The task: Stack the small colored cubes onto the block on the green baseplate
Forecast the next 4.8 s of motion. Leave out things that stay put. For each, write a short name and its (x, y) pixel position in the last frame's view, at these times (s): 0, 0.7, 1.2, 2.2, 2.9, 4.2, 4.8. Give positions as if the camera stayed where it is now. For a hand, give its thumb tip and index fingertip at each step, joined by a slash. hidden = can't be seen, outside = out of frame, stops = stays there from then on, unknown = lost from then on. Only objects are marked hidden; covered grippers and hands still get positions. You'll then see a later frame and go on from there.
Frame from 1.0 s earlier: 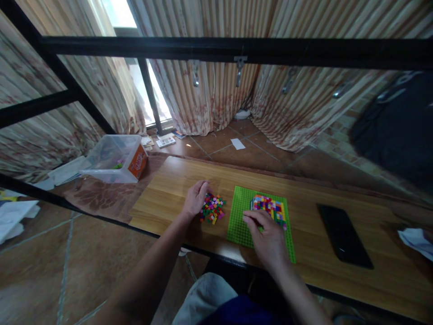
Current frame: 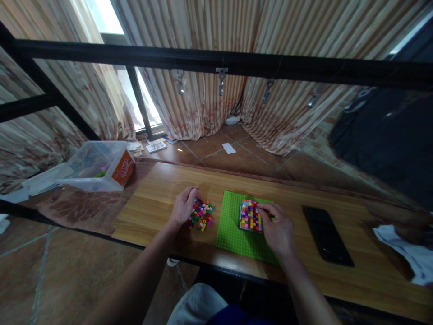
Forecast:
right hand: (262, 210)/(256, 208) (261, 207)/(258, 207) (262, 208)/(261, 208) (261, 210)/(261, 209) (267, 212)/(266, 210) (262, 201)/(262, 202) (258, 203)/(260, 207)

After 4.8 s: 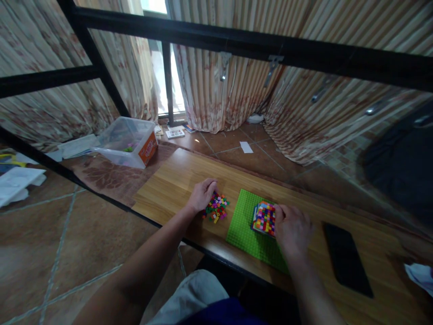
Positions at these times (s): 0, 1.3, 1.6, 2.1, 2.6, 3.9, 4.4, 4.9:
small magenta cube: hidden (228, 215) (237, 215) (289, 213) (281, 206) hidden hidden hidden
right hand: (277, 207)/(277, 211) (230, 218)/(225, 214) (238, 219)/(233, 214) (292, 215)/(285, 214) (281, 207)/(273, 207) (298, 210)/(292, 205) (228, 215)/(224, 213) (236, 218)/(230, 214)

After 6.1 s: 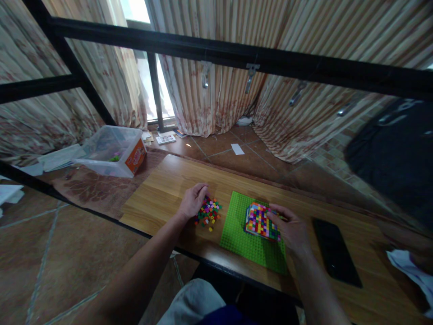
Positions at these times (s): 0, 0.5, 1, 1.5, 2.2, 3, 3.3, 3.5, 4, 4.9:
small light pink cube: hidden hidden hidden hidden (211, 206) (230, 207) (249, 212) (246, 218) (281, 227) (282, 214)
right hand: (267, 212)/(268, 207) (275, 205)/(270, 203) (267, 207)/(264, 207) (273, 206)/(269, 204) (211, 204)/(211, 206) (232, 206)/(231, 208) (251, 212)/(250, 210) (248, 217)/(248, 213) (281, 222)/(285, 219) (282, 216)/(280, 214)

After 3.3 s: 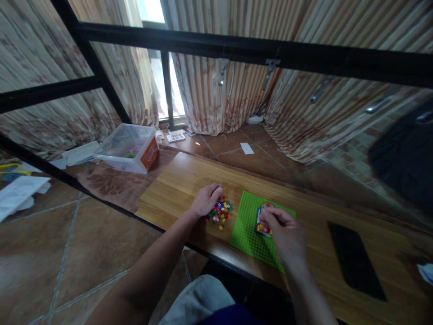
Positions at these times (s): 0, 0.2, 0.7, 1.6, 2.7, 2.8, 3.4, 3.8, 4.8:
small light pink cube: (262, 211) (259, 217) (295, 229) (296, 215) (285, 207) (285, 208) hidden hidden hidden
left hand: (221, 188)/(225, 191) (221, 188)/(225, 190) (218, 185)/(222, 186) (217, 184)/(220, 184) (217, 184)/(221, 188) (217, 184)/(221, 189) (219, 185)/(222, 193) stops
right hand: (264, 211)/(262, 210) (261, 216)/(260, 212) (296, 224)/(300, 221) (297, 217)/(294, 215) (287, 210)/(284, 208) (287, 209)/(284, 207) (284, 209)/(282, 209) (275, 213)/(272, 208) (264, 223)/(258, 219)

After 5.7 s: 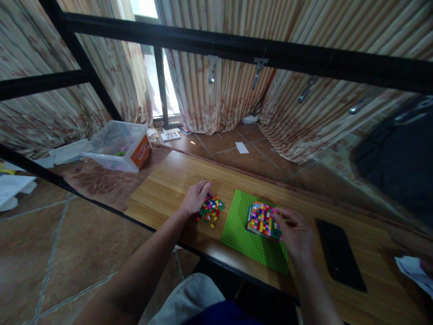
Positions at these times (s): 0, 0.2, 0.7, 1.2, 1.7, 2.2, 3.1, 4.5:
left hand: (210, 184)/(213, 194) (210, 184)/(213, 194) (210, 184)/(213, 193) (211, 185)/(213, 194) (206, 186)/(212, 183) (202, 202)/(205, 192) stops
right hand: (276, 214)/(274, 211) (275, 215)/(276, 210) (276, 209)/(275, 207) (274, 209)/(272, 209) (282, 217)/(276, 213) (217, 206)/(211, 203) (218, 207)/(215, 205) (240, 208)/(235, 204)

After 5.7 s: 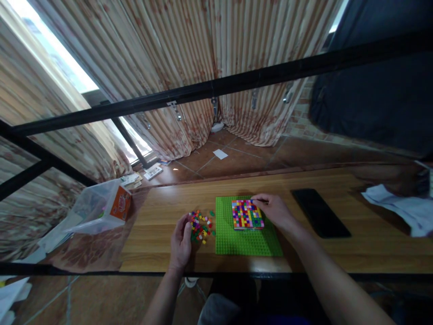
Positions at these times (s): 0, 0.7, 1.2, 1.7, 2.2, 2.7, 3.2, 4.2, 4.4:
small dark cube: hidden hidden hidden hidden (209, 224) (256, 218) (261, 208) (255, 204) hidden
left hand: (190, 224)/(190, 216) (190, 225)/(190, 216) (183, 226)/(181, 217) (203, 218)/(208, 213) (205, 225)/(211, 220) (204, 223)/(210, 220) stops
right hand: (254, 201)/(250, 201) (262, 202)/(259, 198) (211, 215)/(209, 216) (210, 218)/(208, 220) (212, 225)/(206, 224) (259, 220)/(256, 216) (263, 211)/(260, 204) (254, 204)/(256, 198) (260, 202)/(260, 197)

